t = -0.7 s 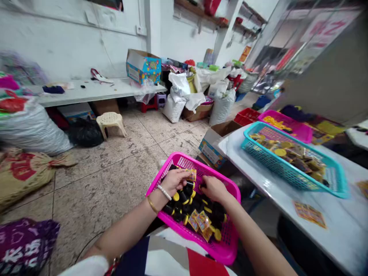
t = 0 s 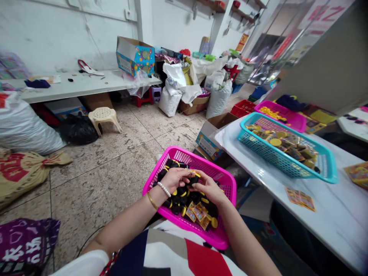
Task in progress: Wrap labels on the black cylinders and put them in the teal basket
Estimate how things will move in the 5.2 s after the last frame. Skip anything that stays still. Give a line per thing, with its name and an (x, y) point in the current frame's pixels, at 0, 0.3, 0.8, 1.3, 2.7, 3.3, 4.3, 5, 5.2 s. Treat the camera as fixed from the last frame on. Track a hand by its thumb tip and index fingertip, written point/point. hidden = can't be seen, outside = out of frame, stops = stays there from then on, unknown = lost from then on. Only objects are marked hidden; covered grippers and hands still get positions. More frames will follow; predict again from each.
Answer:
black cylinder with yellow cap: (194, 179) (201, 171) (187, 175) (193, 178) (187, 184) (187, 186) (186, 186) (209, 178) (203, 180)
yellow printed label: (190, 175) (186, 167) (187, 167) (187, 165) (193, 174) (189, 173) (189, 172) (192, 175) (194, 176)
left hand: (193, 172)/(193, 173) (187, 164)/(188, 166) (184, 163)/(186, 168) (193, 168)/(192, 166) (190, 167)/(189, 173) (186, 166)/(187, 173) (185, 164)/(190, 171) (193, 170)/(190, 173) (194, 172)/(191, 174)
right hand: (193, 185)/(190, 171) (198, 173)/(200, 163) (191, 178)/(190, 167) (194, 184)/(192, 173) (192, 188)/(190, 177) (190, 181)/(187, 182) (188, 182)/(188, 182) (209, 180)/(207, 173) (206, 180)/(202, 173)

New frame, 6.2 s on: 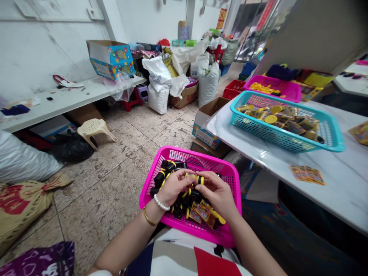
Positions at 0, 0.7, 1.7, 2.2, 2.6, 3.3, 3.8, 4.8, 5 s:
black cylinder with yellow cap: (198, 180) (194, 179) (194, 179) (196, 182) (223, 163) (290, 115) stops
left hand: (194, 177)/(194, 173) (194, 178)/(194, 172) (190, 172)/(192, 178) (195, 177)/(196, 184) (191, 174)/(193, 177) (195, 176)/(193, 180) (197, 181)/(194, 186) (193, 179)/(195, 181) (193, 178)/(194, 179)
right hand: (197, 185)/(196, 174) (198, 184)/(199, 177) (197, 182)/(195, 177) (196, 189)/(195, 180) (269, 124)/(284, 108) (205, 206)/(201, 206) (204, 185)/(205, 172) (203, 180)/(200, 184) (202, 182)/(201, 190)

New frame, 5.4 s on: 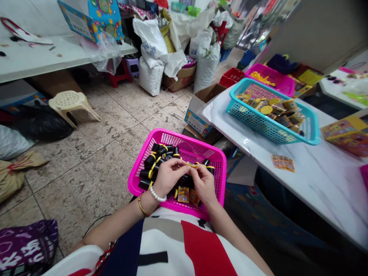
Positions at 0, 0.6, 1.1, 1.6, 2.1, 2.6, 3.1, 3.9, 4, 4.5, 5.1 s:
yellow printed label: (191, 166) (183, 162) (181, 157) (181, 158) (178, 158) (183, 157) (181, 154) (196, 178) (197, 178) (191, 177) (189, 180)
black cylinder with yellow cap: hidden (204, 164) (196, 154) (193, 161) (189, 160) (189, 169) (190, 164) (215, 163) (216, 165) (217, 170) (203, 171)
left hand: (190, 167)/(188, 165) (184, 159)/(182, 160) (179, 155)/(176, 155) (178, 155)/(175, 155) (185, 161)/(182, 155) (186, 165)/(184, 157) (187, 165)/(182, 152) (195, 179)/(197, 187) (198, 178)/(198, 183) (196, 175)/(194, 179) (202, 166)/(197, 165)
right hand: (191, 168)/(189, 170) (208, 172)/(208, 169) (196, 158)/(194, 150) (190, 163)/(189, 157) (192, 165)/(190, 154) (192, 174)/(190, 164) (191, 172)/(192, 160) (217, 168)/(216, 160) (218, 170)/(216, 163) (219, 175)/(217, 167) (205, 176)/(204, 165)

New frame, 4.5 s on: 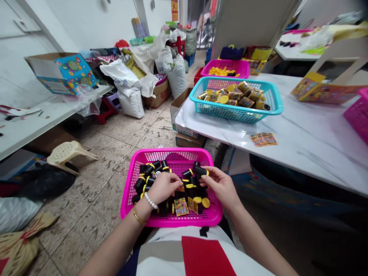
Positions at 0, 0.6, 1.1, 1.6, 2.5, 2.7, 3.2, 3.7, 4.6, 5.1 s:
black cylinder with yellow cap: (201, 172) (185, 178) (178, 175) (169, 178) (173, 184) (170, 183) (173, 183) (179, 188) (181, 185) (201, 182)
left hand: (184, 184)/(184, 188) (181, 174)/(180, 173) (176, 177)/(179, 170) (166, 174)/(172, 176) (168, 180)/(176, 182) (165, 177)/(175, 180) (171, 184)/(174, 174) (174, 182)/(177, 178) (178, 183)/(179, 183) (183, 204)/(180, 194)
right hand: (202, 176)/(202, 169) (189, 182)/(185, 171) (183, 178)/(179, 168) (174, 184)/(168, 174) (175, 187)/(172, 176) (174, 187)/(171, 176) (182, 186)/(175, 175) (181, 192)/(176, 179) (184, 189)/(180, 181) (201, 177)/(197, 179)

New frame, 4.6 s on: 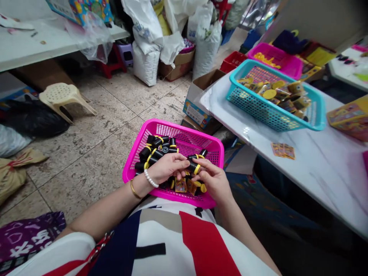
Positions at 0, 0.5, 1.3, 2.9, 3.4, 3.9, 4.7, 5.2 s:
black cylinder with yellow cap: (194, 167) (211, 170) hidden hidden hidden hidden (208, 173) (207, 176)
yellow printed label: (181, 185) (183, 185) (190, 166) hidden hidden (194, 163) (193, 166) (194, 170)
left hand: (193, 164)/(190, 164) (185, 183)/(184, 174) (187, 158)/(185, 154) unknown
right hand: (196, 172)/(194, 162) (214, 166)/(206, 166) (196, 165)/(198, 175) unknown

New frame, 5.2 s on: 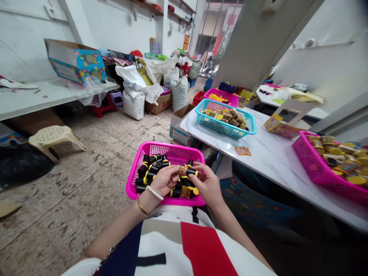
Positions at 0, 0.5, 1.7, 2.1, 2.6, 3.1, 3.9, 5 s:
black cylinder with yellow cap: (191, 172) (190, 171) (183, 171) (182, 173) (189, 173) (187, 172) (186, 169) (184, 174)

